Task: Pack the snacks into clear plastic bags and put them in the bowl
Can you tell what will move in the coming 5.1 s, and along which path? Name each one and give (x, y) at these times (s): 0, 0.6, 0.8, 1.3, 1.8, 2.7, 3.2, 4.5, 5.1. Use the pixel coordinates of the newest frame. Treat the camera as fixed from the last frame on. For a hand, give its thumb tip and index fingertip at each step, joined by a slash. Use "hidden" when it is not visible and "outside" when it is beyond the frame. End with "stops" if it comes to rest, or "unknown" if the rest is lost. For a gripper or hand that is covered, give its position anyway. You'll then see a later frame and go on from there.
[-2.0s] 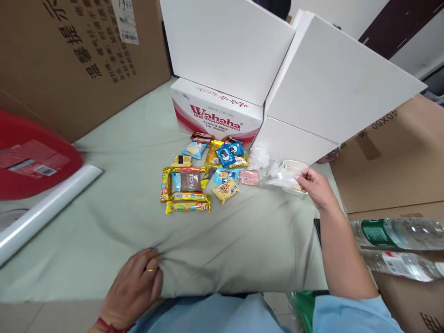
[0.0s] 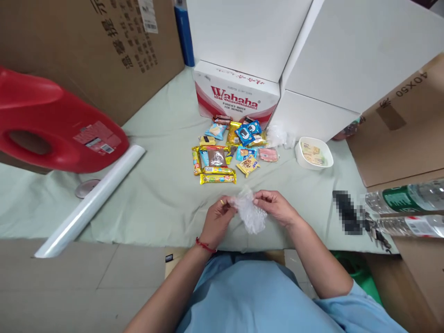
clear plastic wrap: (249, 210) (254, 199) (254, 198) (254, 196) (249, 209) (255, 197) (247, 210) (263, 211) (258, 210)
left hand: (237, 207)/(233, 206) (244, 199)/(241, 203) (239, 194)/(234, 200) (231, 203)/(223, 191) (225, 190)/(224, 197) (219, 192)/(224, 198) (205, 216)/(196, 213) (232, 205)/(239, 192) (234, 209)/(238, 193)
right hand: (253, 201)/(252, 203) (258, 196)/(259, 197) (261, 195)/(262, 196) (264, 192)/(261, 195) (270, 192)/(266, 195) (278, 192)/(272, 182) (282, 226)/(268, 219) (284, 195)/(284, 195) (251, 154)/(248, 156)

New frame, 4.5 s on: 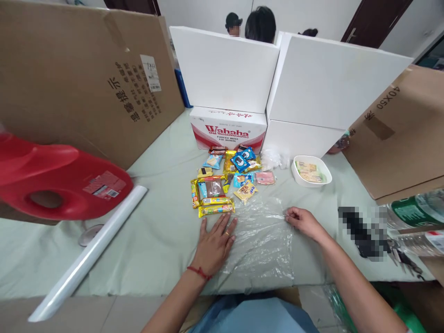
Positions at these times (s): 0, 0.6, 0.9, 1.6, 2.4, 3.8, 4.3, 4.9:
clear plastic wrap: (262, 240) (257, 240) (257, 240) (257, 240) (257, 240) (257, 240) (257, 240) (253, 245)
light blue snack packet: (213, 161) (213, 161) (213, 161) (213, 161) (213, 161) (257, 248) (264, 230) (251, 236)
left hand: (232, 235)/(238, 220) (234, 240)/(237, 221) (236, 240)/(237, 222) (236, 241)/(237, 222) (236, 240)/(237, 222) (233, 245)/(229, 223) (232, 254)/(225, 226) (206, 293)/(228, 276)
right hand: (285, 217)/(286, 217) (247, 178)/(245, 180) (233, 182)/(230, 183) (272, 187)/(268, 180) (221, 162)/(222, 161) (263, 253)/(251, 235) (266, 240)/(258, 217) (291, 287)/(281, 264)

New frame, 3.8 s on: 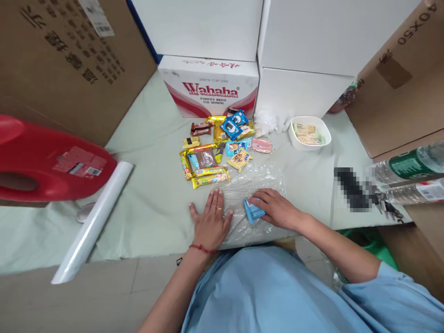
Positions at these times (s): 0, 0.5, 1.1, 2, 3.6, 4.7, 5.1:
clear plastic wrap: (254, 199) (254, 199) (249, 208) (248, 194) (253, 193) (242, 185) (244, 186)
light blue snack packet: (254, 211) (260, 195) (248, 202) (248, 202) (248, 193) (241, 185) (243, 188)
left hand: (230, 210)/(225, 191) (230, 217)/(221, 195) (209, 250)/(227, 235) (187, 210)/(193, 201) (256, 206)/(262, 202) (226, 243)/(237, 228) (206, 220)/(211, 214)
right hand: (260, 215)/(247, 200) (261, 204)/(252, 183) (285, 239)/(276, 222) (263, 167)/(260, 163) unknown

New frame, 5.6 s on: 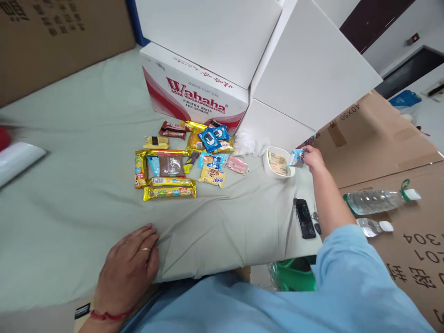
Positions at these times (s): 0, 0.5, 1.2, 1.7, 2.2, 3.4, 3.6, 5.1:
clear plastic wrap: (297, 157) (281, 158) (284, 163) stops
light blue snack packet: (297, 157) (281, 158) (284, 163) stops
clear plastic wrap: hidden hidden (245, 143) (234, 172) (213, 225) (207, 228) (211, 226) (204, 226)
left hand: (153, 245)/(162, 236) (151, 245)/(159, 236) (150, 246)/(160, 237) (146, 248)/(157, 239) (194, 226)/(203, 231) (185, 225)/(188, 229) (209, 245)/(200, 218) (201, 234)/(201, 234)
right hand: (300, 154)/(297, 152) (291, 152)/(289, 150) (241, 156)/(239, 154) unknown

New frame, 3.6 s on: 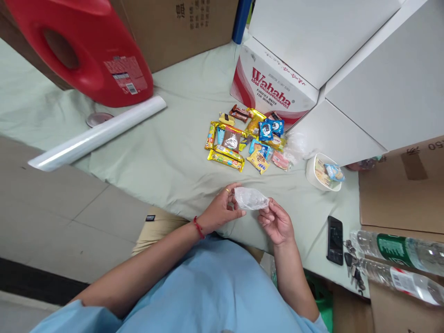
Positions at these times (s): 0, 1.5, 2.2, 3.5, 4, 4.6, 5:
clear plastic wrap: (250, 198) (246, 196) (245, 193) (251, 206) (249, 201) (249, 211) (245, 206)
left hand: (247, 211)/(243, 189) (242, 200)/(240, 202) (240, 193)/(235, 192) (242, 199)/(246, 200) (238, 191)/(243, 190) (239, 198)/(244, 197) (235, 192)/(238, 192)
right hand: (269, 204)/(271, 207) (249, 207)/(250, 200) (258, 205)/(256, 201) (266, 194)/(262, 194) (268, 194)/(267, 197) (262, 195)/(260, 197) (264, 198)/(258, 205)

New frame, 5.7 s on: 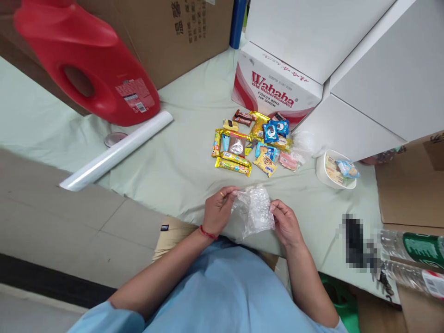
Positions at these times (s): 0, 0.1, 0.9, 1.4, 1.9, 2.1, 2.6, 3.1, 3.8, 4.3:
clear plastic wrap: (255, 209) (251, 208) (252, 206) (245, 215) (259, 212) (254, 218) (250, 209) (257, 203) (234, 207) (234, 201)
left hand: (236, 191)/(239, 190) (233, 188)/(235, 188) (232, 202)/(238, 204) (232, 205)/(239, 209) (227, 205)/(231, 208) (226, 203)/(227, 205) (221, 196)/(223, 198) (223, 186)/(224, 182) (212, 214)/(202, 230) (246, 226)/(243, 226)
right hand: (270, 206)/(270, 212) (271, 206)/(271, 213) (272, 202)/(272, 207) (250, 199)/(249, 200) (287, 194)/(282, 195) (278, 203)/(269, 196) (280, 216)/(275, 201) (295, 199)/(296, 195) (253, 199)/(256, 204) (245, 204)/(246, 209)

